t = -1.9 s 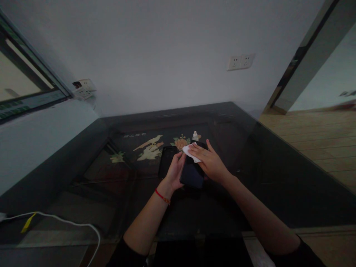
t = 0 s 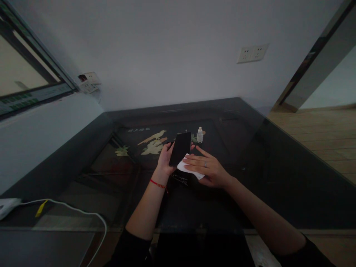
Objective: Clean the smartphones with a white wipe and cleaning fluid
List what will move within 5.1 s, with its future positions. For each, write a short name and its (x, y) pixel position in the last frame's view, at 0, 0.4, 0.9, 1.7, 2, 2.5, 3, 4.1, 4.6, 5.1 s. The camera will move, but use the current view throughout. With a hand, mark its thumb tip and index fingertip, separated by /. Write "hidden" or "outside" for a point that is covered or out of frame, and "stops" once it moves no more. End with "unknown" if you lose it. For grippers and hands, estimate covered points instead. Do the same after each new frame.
dark blue smartphone: (180, 150) (182, 150) (190, 157) (195, 164) (196, 162) (187, 153) (185, 151) (186, 151) (185, 150) (182, 150)
white wipe: (190, 167) (186, 170) (196, 148) (194, 148) (205, 141) (199, 152) (209, 158) (184, 182) (211, 166) (198, 155)
left hand: (173, 144)/(183, 138) (176, 145)/(185, 139) (181, 145)/(189, 138) (186, 148)/(197, 144) (187, 147)/(196, 141) (177, 146)/(188, 141) (180, 145)/(190, 144) (181, 144)/(191, 146) (178, 142)/(193, 141) (176, 145)/(187, 141)
right hand: (196, 177)/(183, 169) (192, 179)/(180, 170) (201, 155)/(192, 147) (199, 156)/(190, 148) (211, 148)/(202, 139) (204, 160)/(194, 151) (212, 164)/(202, 152) (191, 194)/(179, 182) (214, 164)/(201, 153) (202, 162)/(193, 151)

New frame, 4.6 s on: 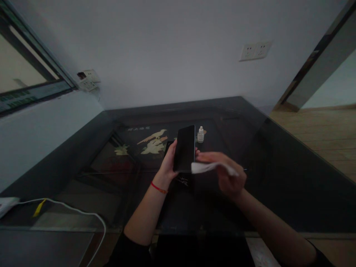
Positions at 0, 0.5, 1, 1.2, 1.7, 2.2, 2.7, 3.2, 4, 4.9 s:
dark blue smartphone: (185, 150) (182, 150) (183, 148) (185, 147) (189, 150) (189, 150) (188, 150) (193, 147) (202, 167) (195, 154)
white wipe: (212, 168) (199, 156) (192, 160) (189, 162) (227, 141) (209, 154) (188, 171) (189, 168) (204, 145) (211, 145)
left hand: (178, 141)/(193, 141) (176, 144)/(187, 141) (177, 146)/(187, 143) (177, 146)/(189, 143) (177, 144)/(191, 140) (178, 145)/(187, 141) (178, 146)/(189, 142) (177, 143)/(191, 140) (199, 152)/(205, 147) (187, 145)/(191, 141)
right hand: (215, 165)/(202, 154) (203, 162)/(193, 151) (198, 168)/(188, 159) (194, 169)/(182, 160) (230, 148)/(226, 133) (213, 157)/(201, 149) (194, 178)/(183, 170) (192, 173)/(182, 167) (205, 150)/(198, 146) (211, 142)/(207, 143)

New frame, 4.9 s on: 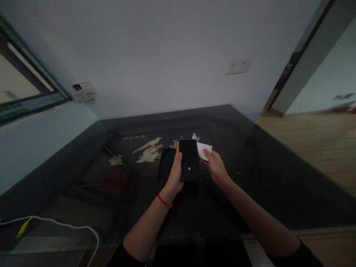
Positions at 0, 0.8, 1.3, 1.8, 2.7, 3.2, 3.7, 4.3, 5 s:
dark blue smartphone: (189, 160) (186, 160) (194, 169) (190, 167) (184, 164) (186, 162) (187, 160) (182, 160) (183, 162)
white wipe: (204, 151) (200, 152) (202, 144) (188, 161) (198, 151) (181, 163) (177, 179) (182, 174) (191, 167)
left hand: (182, 152)/(185, 148) (188, 157)/(188, 154) (188, 159)/(201, 160) unknown
right hand: (203, 148)/(200, 150) (203, 149)/(196, 148) (206, 153)/(198, 140) (194, 169)/(182, 159) (202, 161)/(193, 150) (187, 171)/(174, 161) (183, 186)/(170, 182) (187, 182)/(176, 175) (197, 174)/(188, 166)

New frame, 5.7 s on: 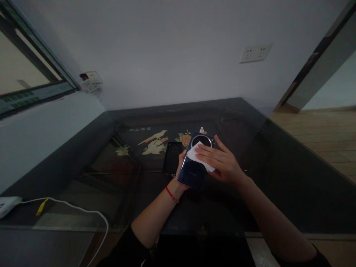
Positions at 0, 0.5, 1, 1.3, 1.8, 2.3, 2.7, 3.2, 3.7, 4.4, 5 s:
dark blue smartphone: (195, 162) (195, 162) (197, 160) (194, 154) (186, 153) (195, 158) (200, 161) (195, 156) stops
white wipe: (200, 156) (200, 157) (191, 158) (185, 175) (198, 161) (219, 150) (213, 154) (222, 152) stops
black phone case: (172, 157) (172, 157) (172, 157) (172, 157) (172, 157) (172, 157) (172, 157) (172, 157) (176, 158) (186, 152) (189, 156)
left hand: (187, 150)/(201, 150) (188, 151)/(200, 152) (190, 155)/(199, 154) (183, 147)/(202, 149) (177, 145)/(195, 143) (188, 145)/(203, 151) (201, 155)/(202, 157) (181, 146)/(182, 151) (169, 153)/(170, 153) (185, 148)/(185, 141) (189, 150)/(186, 142)
right hand: (206, 166)/(194, 156) (205, 168)/(194, 157) (196, 169)/(185, 158) (192, 184)/(182, 176) (203, 174)/(194, 165) (223, 147)/(220, 142) (213, 147)/(212, 151) (200, 158)/(201, 162) (201, 156)/(199, 153) stops

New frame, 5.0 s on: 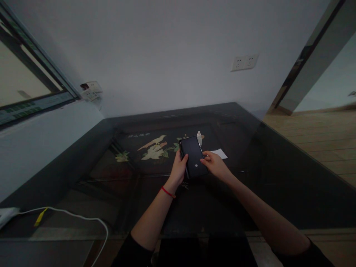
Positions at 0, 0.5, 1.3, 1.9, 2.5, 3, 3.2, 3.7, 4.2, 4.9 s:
dark blue smartphone: (194, 157) (193, 158) (189, 155) (189, 154) (201, 164) (202, 165) (200, 165) (196, 162) stops
black phone case: (187, 159) (191, 159) (189, 156) (190, 155) (203, 165) (203, 166) (201, 166) (197, 162) stops
left hand: (188, 154)/(184, 146) (191, 155)/(185, 148) (188, 152)/(185, 145) (187, 151)/(184, 145) (201, 161)/(200, 150) (203, 162)/(202, 151) (199, 159)/(192, 147) (195, 157)/(186, 147) (195, 161)/(196, 153) (194, 161)/(190, 153)
right hand: (200, 160)/(199, 157) (200, 163)/(199, 161) (199, 169)/(198, 170) (197, 167)/(200, 169) (211, 145)/(205, 145) (209, 147)/(205, 147) (209, 146)/(206, 144) (203, 154)/(202, 147) (205, 159)/(202, 150) (204, 157)/(202, 153)

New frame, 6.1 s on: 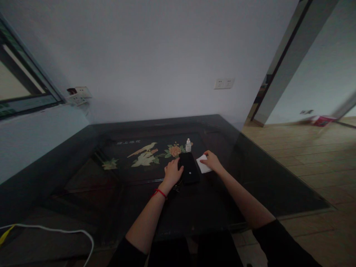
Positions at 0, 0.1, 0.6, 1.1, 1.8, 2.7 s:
left hand: (182, 166)/(180, 159) (182, 167)/(180, 159) (180, 167)/(180, 160) (180, 168)/(181, 160) (172, 162)/(175, 163) (179, 159)/(171, 153)
right hand: (202, 161)/(204, 156) (202, 161)/(203, 155) (194, 148)/(195, 142) (186, 150)/(188, 146) (214, 153)/(220, 161) (198, 166)/(197, 163)

